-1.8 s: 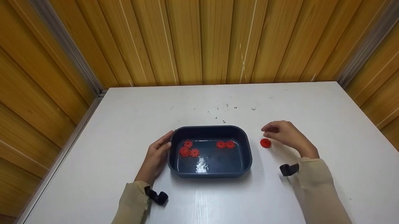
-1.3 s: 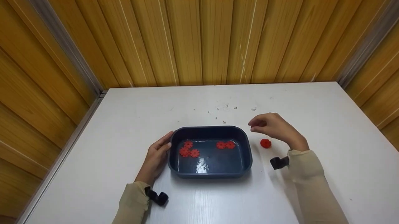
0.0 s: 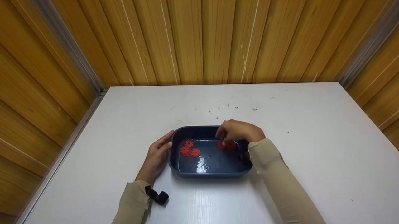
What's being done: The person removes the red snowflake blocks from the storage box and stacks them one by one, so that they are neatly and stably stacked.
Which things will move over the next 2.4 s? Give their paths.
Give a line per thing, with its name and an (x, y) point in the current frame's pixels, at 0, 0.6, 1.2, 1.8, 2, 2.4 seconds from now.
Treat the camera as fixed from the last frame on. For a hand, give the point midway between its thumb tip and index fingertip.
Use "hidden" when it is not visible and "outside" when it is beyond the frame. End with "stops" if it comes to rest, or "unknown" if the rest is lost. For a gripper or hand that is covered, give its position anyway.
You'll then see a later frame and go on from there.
red snowflake block: (221, 146) (220, 146) (218, 153) stops
right hand: (224, 144) (223, 148) (222, 155) (222, 156) (223, 154) (223, 151)

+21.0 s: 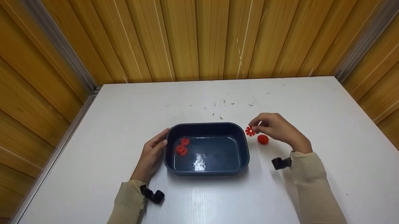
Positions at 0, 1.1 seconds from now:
red snowflake block: (251, 131) (263, 137)
right hand: (256, 131) (269, 137)

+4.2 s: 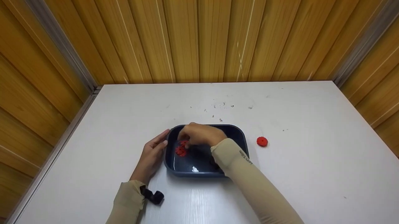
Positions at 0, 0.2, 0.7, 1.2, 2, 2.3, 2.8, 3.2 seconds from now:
red snowflake block: (182, 152) (182, 152) (180, 153) (179, 156) (177, 159) (175, 159) (183, 153) (192, 144)
right hand: (186, 147) (184, 151) (184, 155) (185, 157) (183, 157) (183, 157) (189, 151) (196, 142)

